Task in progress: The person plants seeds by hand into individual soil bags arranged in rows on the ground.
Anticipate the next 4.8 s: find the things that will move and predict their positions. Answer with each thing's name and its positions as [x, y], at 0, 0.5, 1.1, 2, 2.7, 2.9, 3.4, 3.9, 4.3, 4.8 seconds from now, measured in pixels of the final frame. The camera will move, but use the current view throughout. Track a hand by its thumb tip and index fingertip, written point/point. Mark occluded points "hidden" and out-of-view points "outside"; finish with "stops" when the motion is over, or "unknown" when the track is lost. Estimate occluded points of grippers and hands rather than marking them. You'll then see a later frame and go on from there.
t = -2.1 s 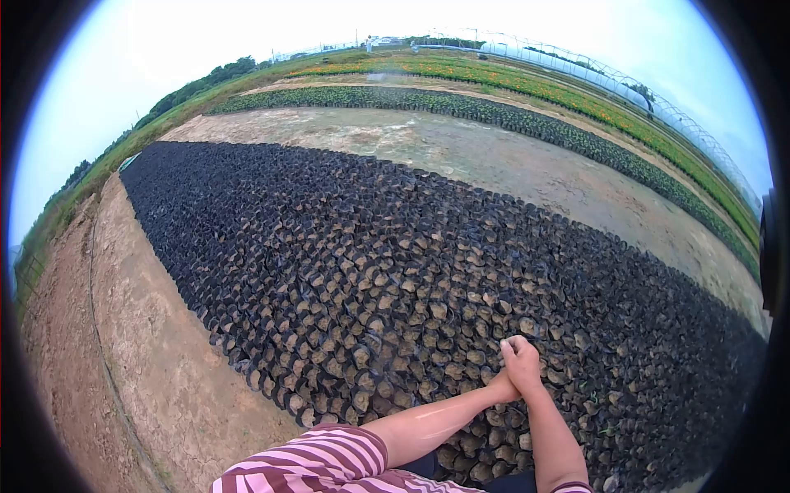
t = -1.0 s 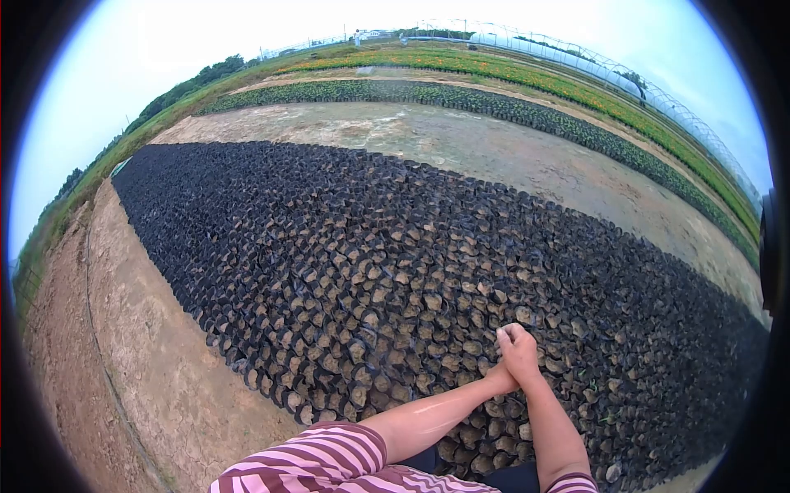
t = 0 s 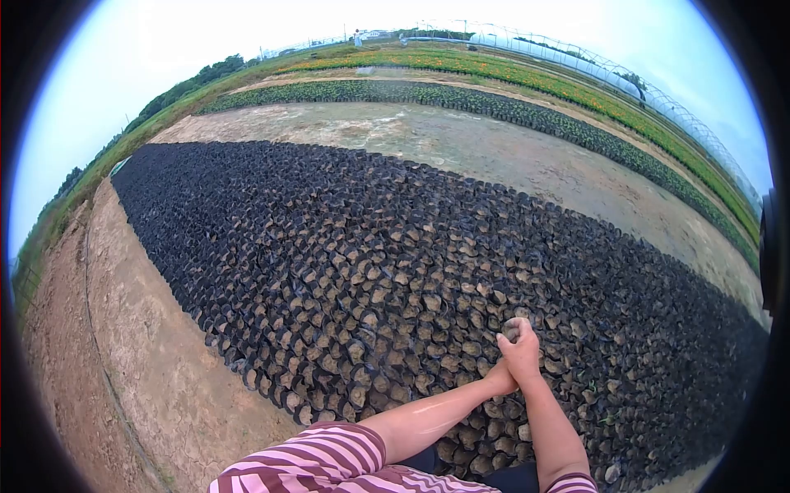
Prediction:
right hand: [500, 335]/[511, 325] [499, 337]/[498, 331] [500, 336]/[495, 331] [503, 334]/[500, 331] stops

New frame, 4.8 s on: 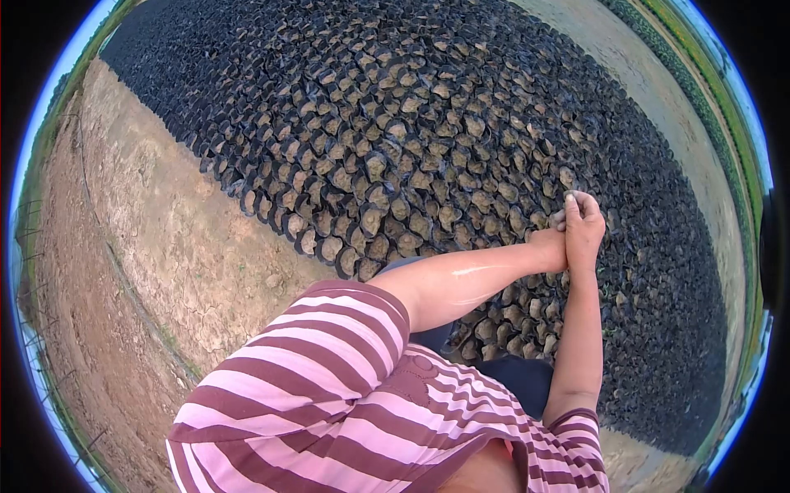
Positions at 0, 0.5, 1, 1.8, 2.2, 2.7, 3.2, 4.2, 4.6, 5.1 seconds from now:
left hand: [578, 260]/[576, 245] [572, 261]/[571, 255] [525, 187]/[518, 183] [433, 159]/[436, 153] [438, 159]/[438, 156] [430, 134]/[427, 134] [274, 190]/[271, 195] [465, 139]/[460, 136] [461, 160]/[458, 155] [463, 158]/[456, 154]
right hand: [569, 196]/[567, 197] [570, 201]/[569, 204] [624, 261]/[620, 262] [567, 336]/[571, 338] [534, 288]/[541, 296] [527, 287]/[542, 291] [551, 302]/[563, 303] [551, 311]/[563, 313] stops

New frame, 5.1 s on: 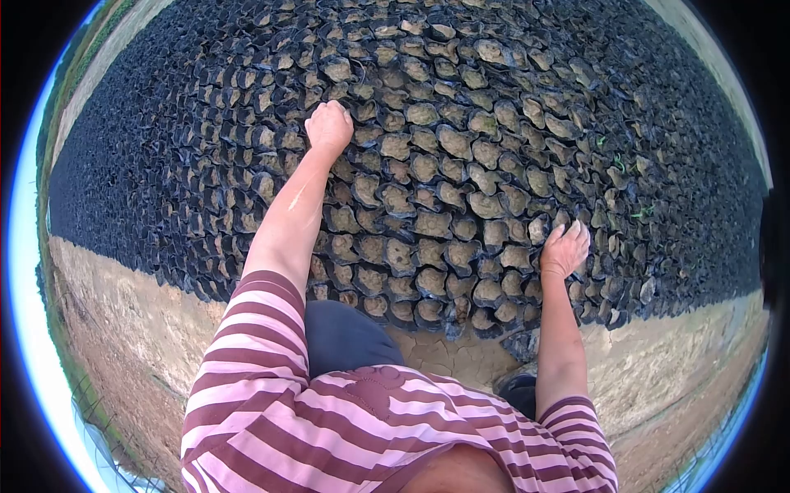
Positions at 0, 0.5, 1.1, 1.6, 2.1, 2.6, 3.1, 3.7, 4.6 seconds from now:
left hand: [346, 112]/[337, 113] [386, 108]/[383, 115] [441, 161]/[435, 163] [455, 193]/[457, 176] [441, 172]/[434, 167] [391, 219]/[392, 208] [411, 223]/[410, 214] [449, 146]/[444, 140] [503, 100]/[495, 98]

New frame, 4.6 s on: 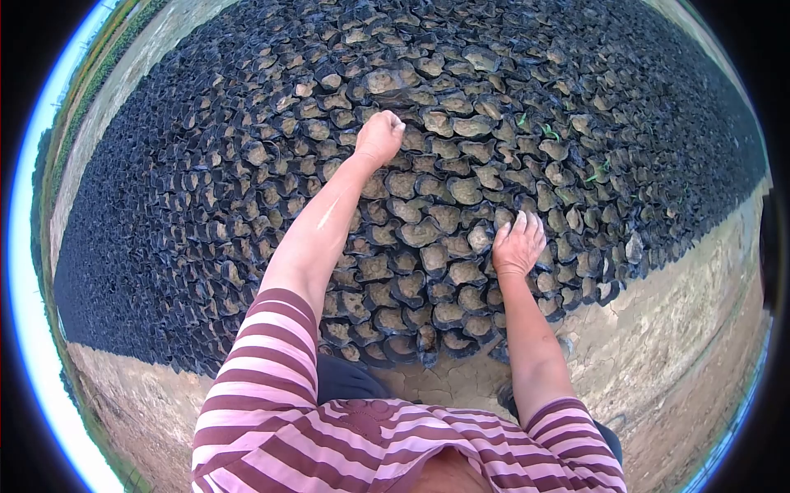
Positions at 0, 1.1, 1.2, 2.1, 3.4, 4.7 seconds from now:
left hand: [401, 126]/[393, 127] [361, 92]/[355, 96] [358, 87]/[352, 90] [360, 94]/[355, 95] [189, 243]/[180, 244] unknown
right hand: [507, 224]/[523, 211] [509, 225]/[524, 212] [508, 225]/[524, 211] [509, 225]/[525, 211] [531, 217]/[543, 211] [617, 261]/[617, 260]

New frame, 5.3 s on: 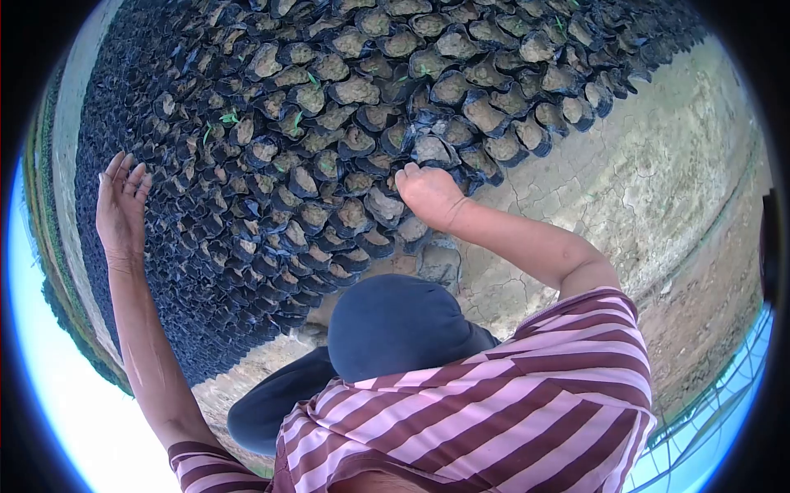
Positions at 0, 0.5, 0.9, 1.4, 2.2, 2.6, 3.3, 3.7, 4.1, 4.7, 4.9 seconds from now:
left hand: [104, 171]/[124, 153] [203, 233]/[194, 240] [221, 243]/[213, 247] stops
right hand: [412, 191]/[409, 185] [491, 173]/[487, 171] [479, 172]/[480, 163] [489, 179]/[489, 171] [497, 126]/[497, 121] [493, 115]/[492, 108] [463, 88]/[469, 83] [525, 80]/[533, 74] [538, 46]/[544, 47] [538, 15]/[541, 14] [559, 15]/[557, 11]

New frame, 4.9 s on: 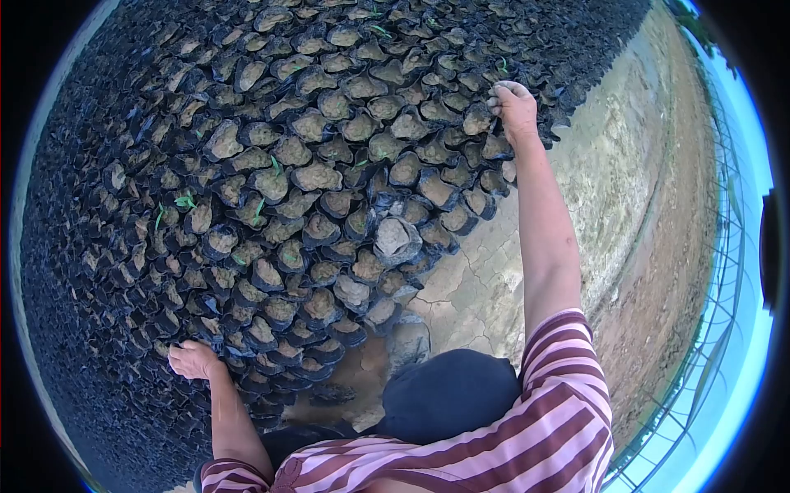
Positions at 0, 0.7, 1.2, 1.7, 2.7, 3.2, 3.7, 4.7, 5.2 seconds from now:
right hand: [496, 87]/[494, 83] [474, 99]/[475, 96] [465, 100]/[467, 96] [525, 103]/[528, 103] [502, 99]/[498, 99] [496, 100]/[499, 99] [489, 97]/[493, 95] [395, 151]/[390, 139] [390, 151]/[390, 144]

